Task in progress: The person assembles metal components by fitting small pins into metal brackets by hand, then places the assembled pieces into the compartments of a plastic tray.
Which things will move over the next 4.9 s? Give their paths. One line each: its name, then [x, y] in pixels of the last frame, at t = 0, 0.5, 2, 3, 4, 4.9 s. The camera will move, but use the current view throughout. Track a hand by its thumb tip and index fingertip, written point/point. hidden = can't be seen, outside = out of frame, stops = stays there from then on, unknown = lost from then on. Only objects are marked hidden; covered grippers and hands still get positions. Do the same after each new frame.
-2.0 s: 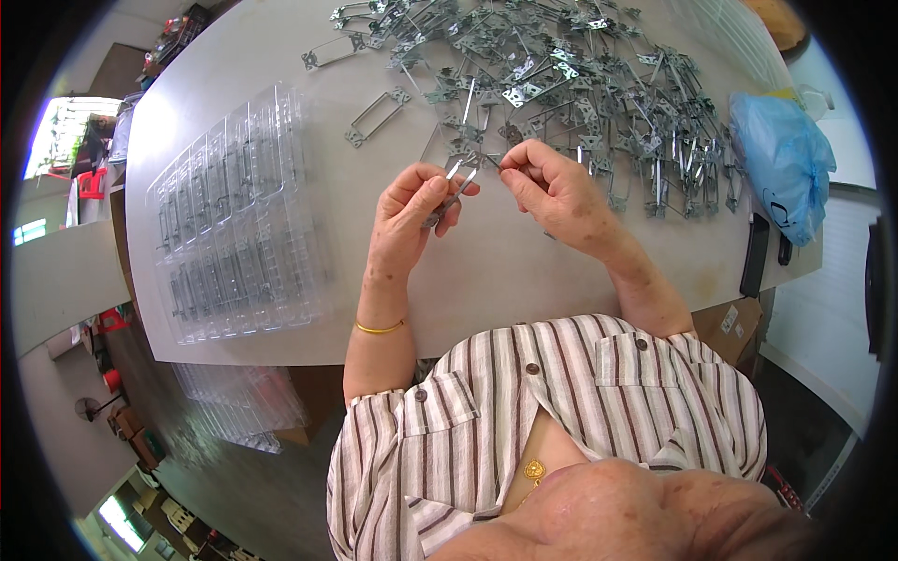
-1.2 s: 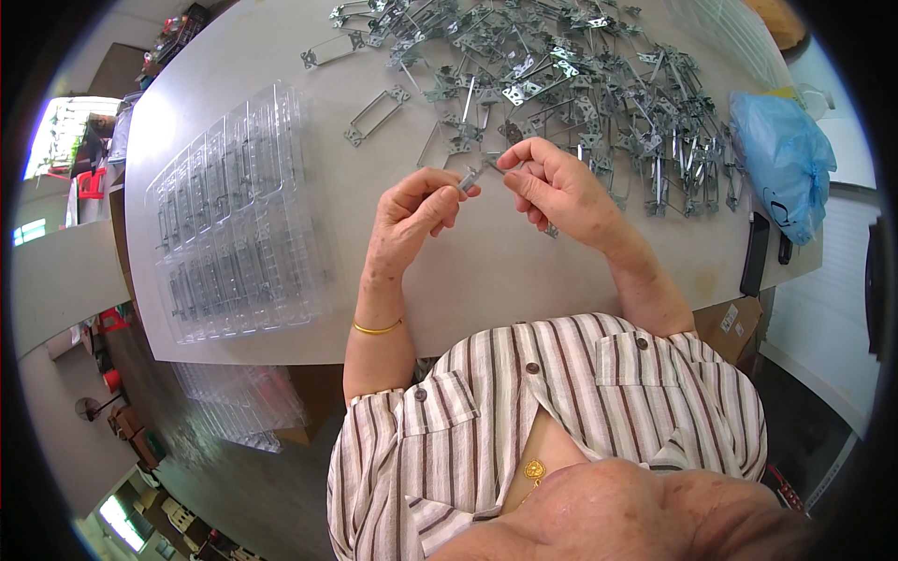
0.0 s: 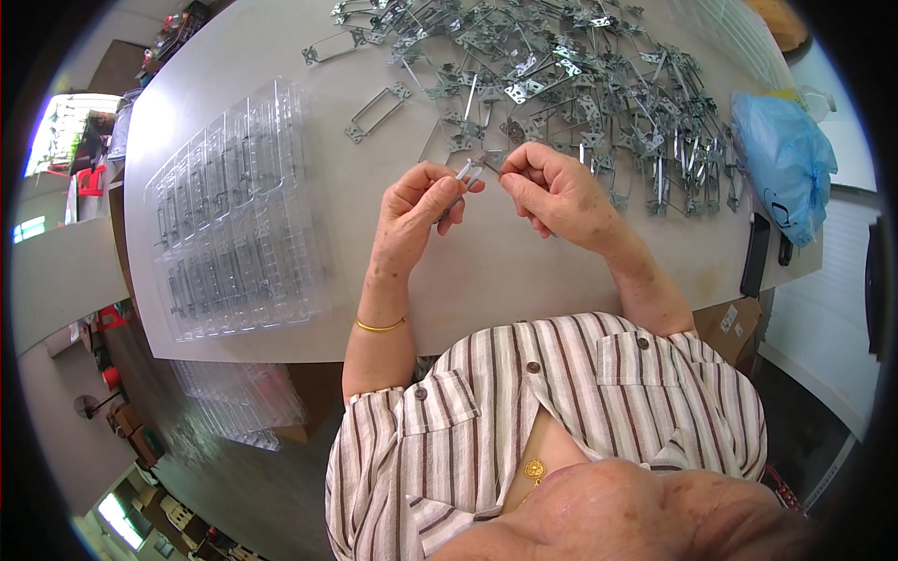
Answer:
metal bracket: [459, 187] [470, 183] [425, 224] [275, 252] [291, 257] [291, 257]
small metal pin: [494, 168] [510, 161] [486, 198] [456, 263] [455, 260] [457, 253]
left hand: [446, 177]/[460, 185] [473, 194]/[464, 173] [402, 232]/[395, 238] [270, 266]/[271, 282] [363, 212]/[354, 214] [390, 114]/[374, 103]
right hand: [509, 179]/[508, 183] [523, 162]/[522, 171] [506, 194]/[501, 197] [470, 258]/[472, 261] [469, 256]/[472, 259] [469, 248]/[470, 252]

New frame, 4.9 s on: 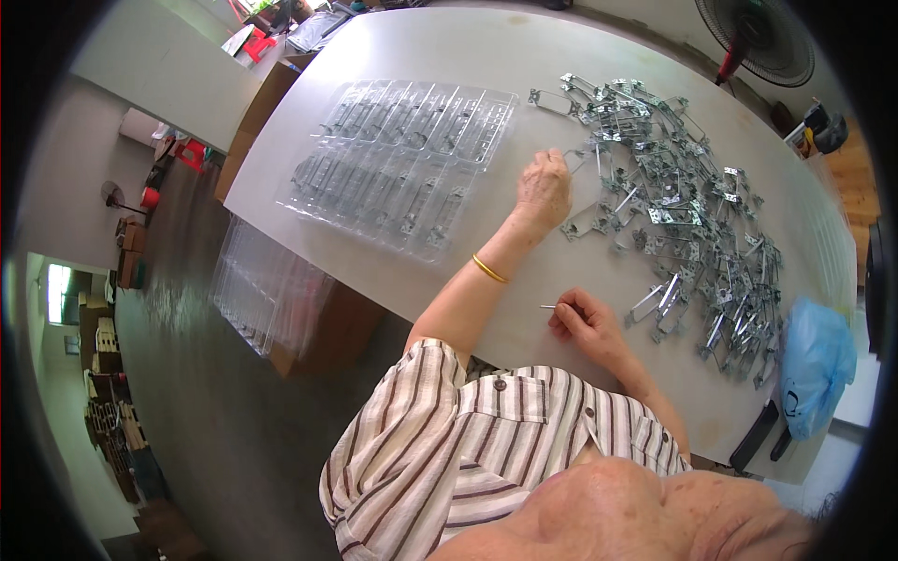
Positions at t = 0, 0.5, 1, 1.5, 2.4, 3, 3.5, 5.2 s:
metal bracket: [564, 161] [579, 232] [598, 257] [591, 255] [602, 299] [590, 260] [597, 270] [604, 271]
small metal pin: [549, 306] [575, 302] [625, 253] [617, 259] [624, 298] [613, 266] [613, 273] [606, 286]
left hand: [562, 179]/[556, 163] [562, 199]/[595, 216] [594, 241]/[611, 264] [594, 254]/[595, 266] [604, 308]/[595, 303] [588, 245]/[596, 272] [596, 275]/[592, 288] [598, 287]/[604, 287]
right hand: [561, 307]/[557, 312] [588, 301]/[583, 303] [631, 267]/[628, 264] [623, 274]/[627, 266] [626, 275]/[621, 287] [618, 282]/[616, 283] [619, 288]/[618, 278] [613, 287]/[613, 298]

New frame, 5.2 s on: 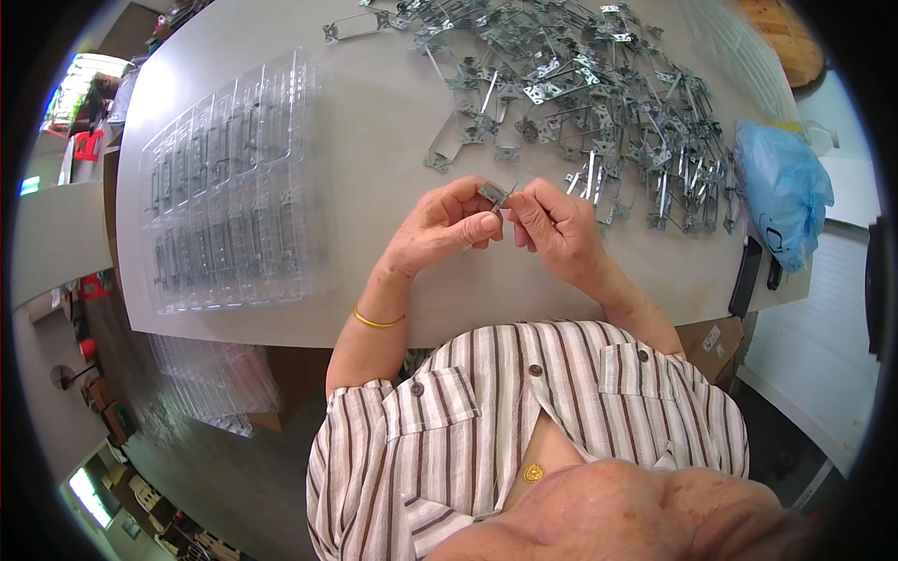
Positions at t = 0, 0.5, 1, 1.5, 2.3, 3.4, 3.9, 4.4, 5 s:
metal bracket: [492, 199] [471, 189] [493, 189] [522, 202] [476, 203] [482, 209] [490, 215] [496, 236] [507, 225]
small metal pin: [507, 205] [524, 184] [524, 177] [557, 179] [539, 171] [515, 190] [515, 192] [518, 203] [546, 166]
left hand: [496, 217]/[505, 206] [469, 197]/[485, 165] [485, 213]/[487, 159] [486, 229]/[512, 185] [465, 181]/[475, 199] [483, 213]/[489, 215] [492, 225]/[493, 224] [495, 246]/[498, 243] [495, 228]/[496, 241]
right hand: [515, 203]/[522, 213] [536, 192]/[536, 211] [540, 187]/[528, 190] [565, 184]/[563, 189] [554, 186]/[551, 188] [530, 200]/[521, 185] [526, 204]/[512, 199] [522, 212]/[518, 215] [556, 173]/[542, 172]

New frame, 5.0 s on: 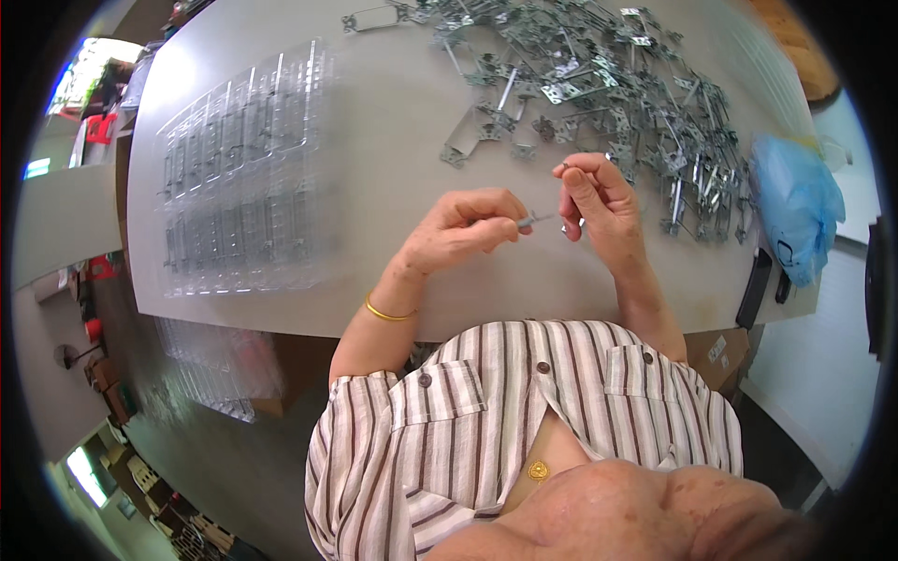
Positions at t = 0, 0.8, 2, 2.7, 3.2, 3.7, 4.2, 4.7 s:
metal bracket: [522, 223] [509, 190] [513, 207] [511, 195] [498, 208] [524, 205] [527, 193] [542, 201]
small metal pin: [564, 167] [532, 182] [580, 183] [526, 199] [530, 197] [575, 168] [591, 162] [600, 160]
left hand: [510, 225]/[511, 239] [490, 196]/[491, 216] [496, 211]/[492, 235] [493, 200]/[497, 204] [502, 210]/[500, 206] [521, 213]/[517, 205] [501, 180]/[514, 176] [500, 191]/[504, 186]
right hand: [574, 174]/[560, 172] [545, 195]/[538, 184] [564, 180]/[557, 187] [532, 210]/[529, 223] [537, 207]/[535, 223] [580, 179]/[566, 179] [593, 172]/[580, 174] [604, 173]/[594, 177]

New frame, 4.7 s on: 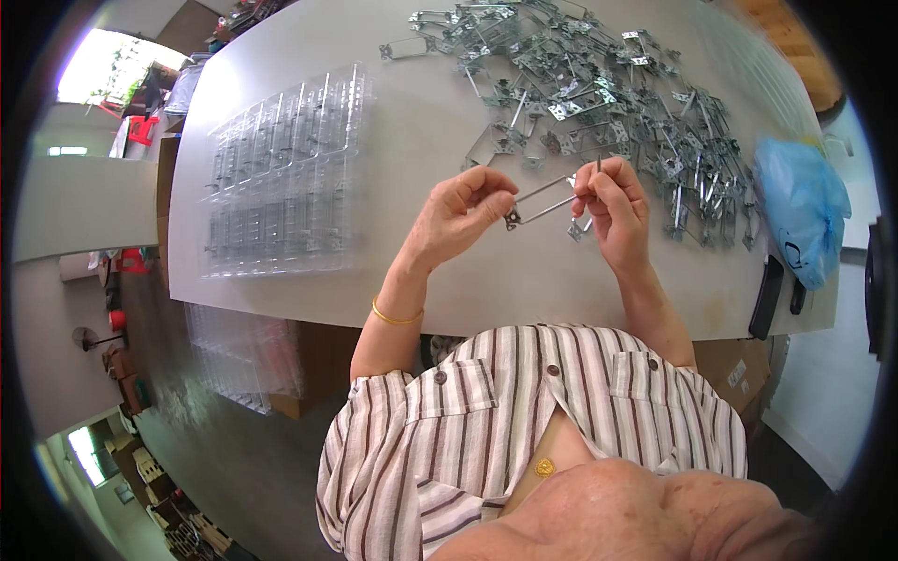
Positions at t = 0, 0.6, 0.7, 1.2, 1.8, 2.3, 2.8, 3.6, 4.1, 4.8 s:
metal bracket: [543, 201] [428, 161] [376, 128] [339, 111] [341, 113] stops
small metal pin: [598, 165] [566, 170] [554, 178] [529, 202] [521, 211] [503, 216] [524, 196] [547, 179] [542, 184] [512, 209]
clear plastic tray: [240, 352] [240, 352] [240, 352] [240, 352] [240, 352] [240, 352] [240, 352] [255, 331] [240, 355] [197, 221]
left hand: [509, 198]/[513, 194] [413, 193]/[415, 186] [370, 155]/[368, 151] [333, 120]/[330, 120] [339, 126]/[336, 126] [457, 229]/[435, 244] [301, 293]/[308, 307] [261, 362]/[256, 360] [251, 387]/[251, 387] [205, 257]/[206, 264]
right hand: [602, 178]/[593, 182] [574, 182]/[562, 190] [563, 191]/[551, 200] [535, 215]/[531, 225] [529, 221]/[523, 232] [511, 229]/[514, 229] [529, 209]/[531, 209] [550, 190]/[554, 193] [544, 193]/[549, 197] [516, 218]/[520, 218]

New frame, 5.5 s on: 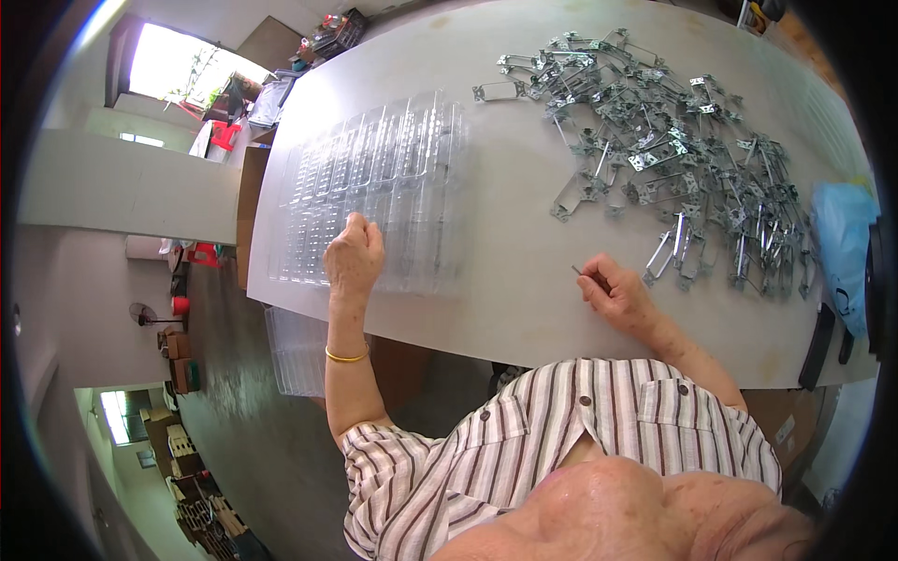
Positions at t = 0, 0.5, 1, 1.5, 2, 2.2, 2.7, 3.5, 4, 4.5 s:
small metal pin: [577, 271] [576, 270] [575, 269] [581, 267] [589, 260] [590, 258] [589, 260] [601, 242] [602, 237] hidden
clear plastic tray: [369, 196] [373, 196] [369, 196] [373, 202] [384, 200] [384, 200] [389, 194] [371, 199] stops
left hand: [370, 223]/[364, 232] [379, 229]/[373, 237] [380, 228]/[372, 236] [376, 231]/[365, 235] [255, 290]/[260, 282] [263, 277]/[272, 270] [278, 268]/[284, 266] [581, 263]/[585, 254] [575, 204]/[577, 200] [571, 201]/[573, 197]

